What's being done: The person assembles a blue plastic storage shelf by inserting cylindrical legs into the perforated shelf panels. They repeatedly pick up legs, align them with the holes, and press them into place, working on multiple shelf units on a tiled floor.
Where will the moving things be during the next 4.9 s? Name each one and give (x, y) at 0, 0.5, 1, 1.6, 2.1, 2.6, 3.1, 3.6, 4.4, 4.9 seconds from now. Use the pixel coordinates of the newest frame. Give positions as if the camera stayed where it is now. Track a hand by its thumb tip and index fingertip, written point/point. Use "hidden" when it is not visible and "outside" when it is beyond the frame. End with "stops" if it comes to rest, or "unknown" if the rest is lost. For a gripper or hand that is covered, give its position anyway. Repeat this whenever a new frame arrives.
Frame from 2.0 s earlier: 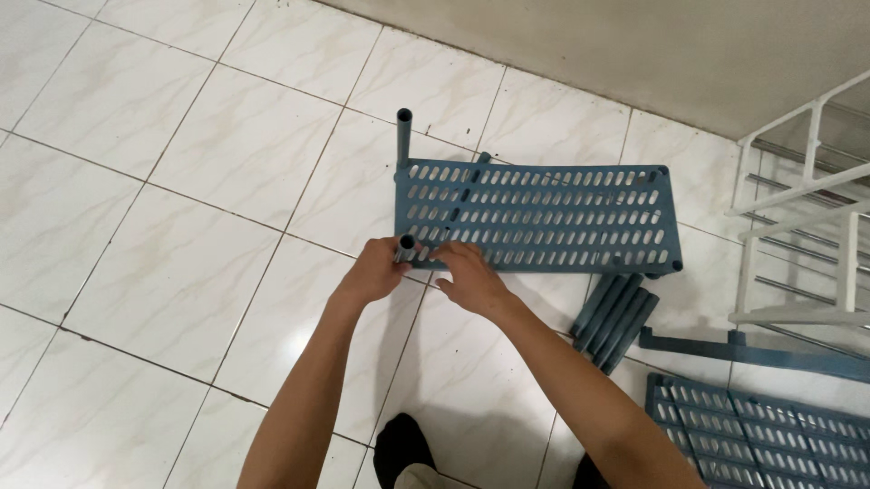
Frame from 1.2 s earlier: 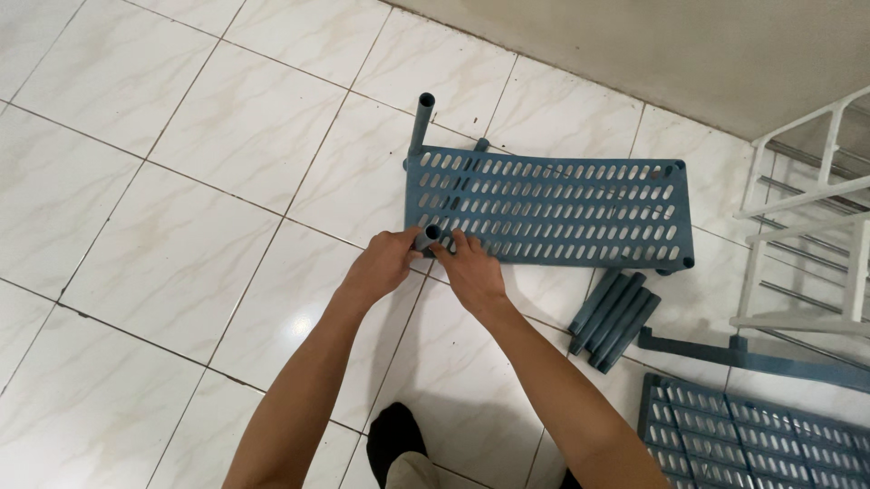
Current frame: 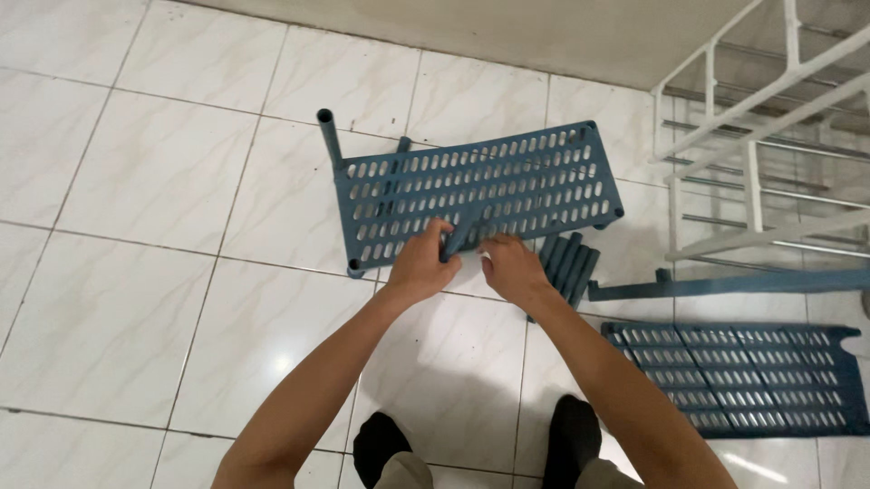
blue plastic leg tube: (461, 232) (525, 251) (526, 258) (532, 260) stops
blue plastic leg tube: (393, 177) (393, 177) (393, 177) (393, 177) (393, 177) (393, 177) (397, 147) (403, 134) (526, 227) (528, 265)
left hand: (456, 258)/(447, 231) (522, 272)/(515, 254) (527, 266)/(524, 249) (483, 240)/(485, 228) (435, 253)/(431, 226) (430, 237)/(420, 238) (401, 146)/(394, 142) (410, 127)/(409, 113) (539, 218)/(526, 208) (510, 257)/(523, 240)
right hand: (488, 263)/(484, 255) (534, 296)/(530, 270) (543, 291)/(540, 274) (504, 255)/(496, 235) (458, 260)/(455, 236) (451, 258)/(449, 248) (430, 207)/(433, 178) (431, 206)/(432, 181) (522, 240)/(527, 232) (552, 267)/(569, 264)

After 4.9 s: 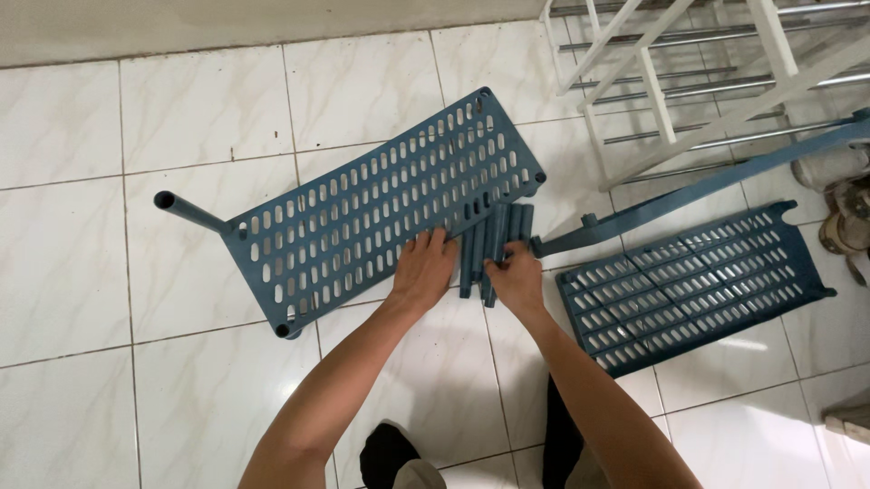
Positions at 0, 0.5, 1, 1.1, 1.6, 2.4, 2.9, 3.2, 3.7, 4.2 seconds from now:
blue plastic leg tube: (193, 213) (193, 213) (193, 213) (193, 213) (193, 213) (180, 223) (177, 233) (177, 231) stops
left hand: (440, 266)/(448, 244) (431, 257)/(442, 231) (428, 259)/(443, 231) (430, 259)/(441, 232) (348, 239)/(342, 221) (199, 237)/(171, 198) (194, 242)/(185, 232) (195, 240)/(181, 225) (201, 233)/(184, 224) (195, 238)/(189, 227)
right hand: (488, 260)/(505, 251) (491, 259)/(514, 241) (483, 253)/(505, 227) (470, 248)/(487, 219) (371, 248)/(366, 211) (240, 324)/(218, 248) (243, 311)/(218, 261) (241, 310)/(218, 263) (242, 308)/(232, 270) (243, 304)/(221, 256)

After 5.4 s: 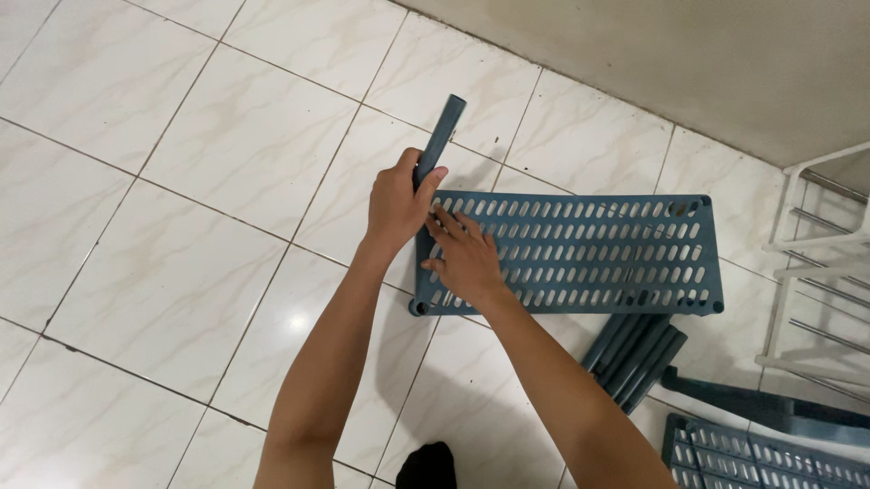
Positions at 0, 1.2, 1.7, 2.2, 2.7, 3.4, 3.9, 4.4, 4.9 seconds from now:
blue perforated shelf panel: (568, 254) (553, 233) (553, 233) (553, 233) (553, 233) (556, 246) (557, 242) (531, 211) (460, 228)
blue plastic leg tube: (436, 141) (604, 313) (566, 337) (566, 342) (564, 350) stops
left hand: (444, 168)/(424, 172) (617, 339)/(605, 323) (610, 340)/(601, 317) (616, 338)/(606, 312) (627, 326)/(626, 312) (567, 311)/(604, 286) (577, 301)/(607, 273) (562, 252)/(588, 236) (487, 225)/(513, 209)
right hand: (424, 269)/(428, 218) (633, 358)/(644, 332) (629, 357)/(641, 332) (632, 355)/(643, 330) (632, 351)/(639, 321) (633, 341)/(641, 312) (646, 341)/(654, 311) (712, 290)/(756, 273) (664, 248)/(690, 224)

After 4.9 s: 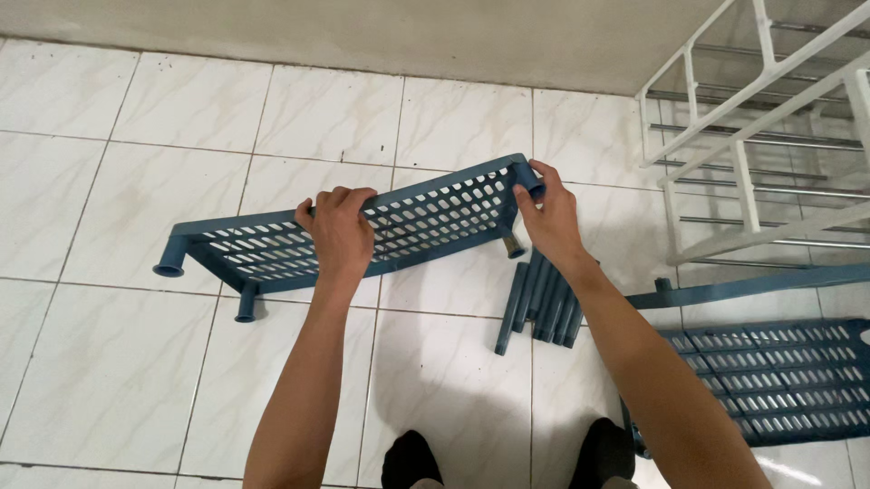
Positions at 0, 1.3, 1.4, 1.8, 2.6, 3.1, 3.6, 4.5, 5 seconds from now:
blue perforated shelf panel: (356, 231) (337, 224) (343, 223) (347, 233) stops
short blue flared shelf foot: (513, 244) (491, 259) (491, 260) (483, 275) (484, 268) (483, 265) (480, 263) (482, 260) (482, 256)
left hand: (357, 216)/(374, 195) (384, 228)/(364, 181) (406, 252)/(392, 204) (443, 282)/(433, 245) (441, 279)/(428, 245) (440, 278)/(426, 245) stops
right hand: (517, 189)/(533, 163) (482, 263)/(490, 249) (481, 263)/(488, 253) (472, 265)/(489, 262) (476, 264)/(480, 264) (473, 272)/(481, 263) (474, 262)/(480, 261) (479, 259)/(486, 257) (474, 258)/(486, 255)

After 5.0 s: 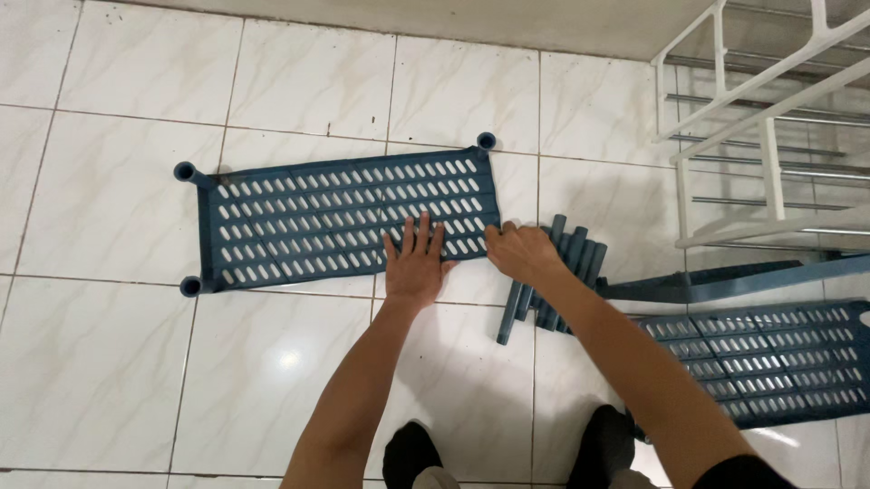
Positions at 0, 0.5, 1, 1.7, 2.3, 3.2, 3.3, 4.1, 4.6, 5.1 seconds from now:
right hand: (492, 245)/(504, 242) (497, 242)/(503, 241) (491, 242)/(505, 238) (499, 248)/(504, 244) (493, 259)/(503, 242) (492, 240)/(510, 241) (491, 249)/(506, 239) (499, 245)/(507, 244) (504, 260)/(519, 233) (494, 254)/(498, 244)

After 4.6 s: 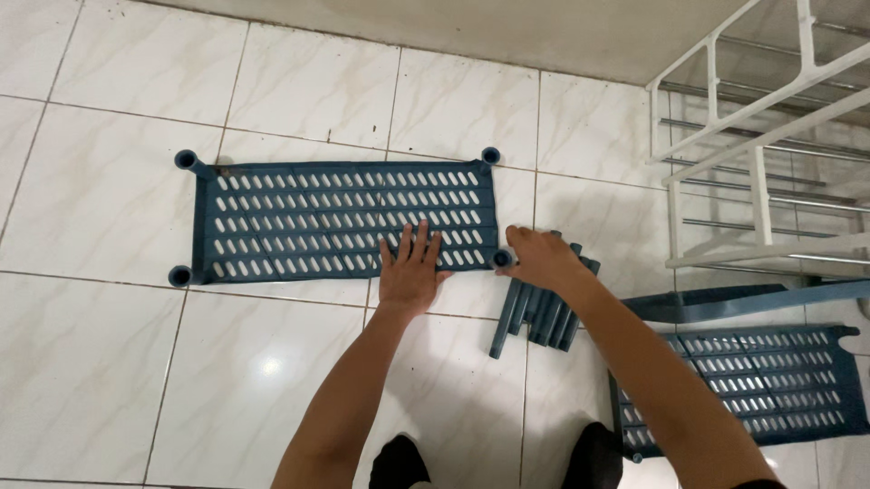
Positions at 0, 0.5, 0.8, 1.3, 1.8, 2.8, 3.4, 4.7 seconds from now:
right hand: (500, 272)/(516, 245) (490, 265)/(494, 255) (497, 254)/(501, 255) (493, 263)/(501, 246) (495, 253)/(505, 246) (495, 242)/(514, 253) (502, 267)/(503, 251) (491, 248)/(508, 250)

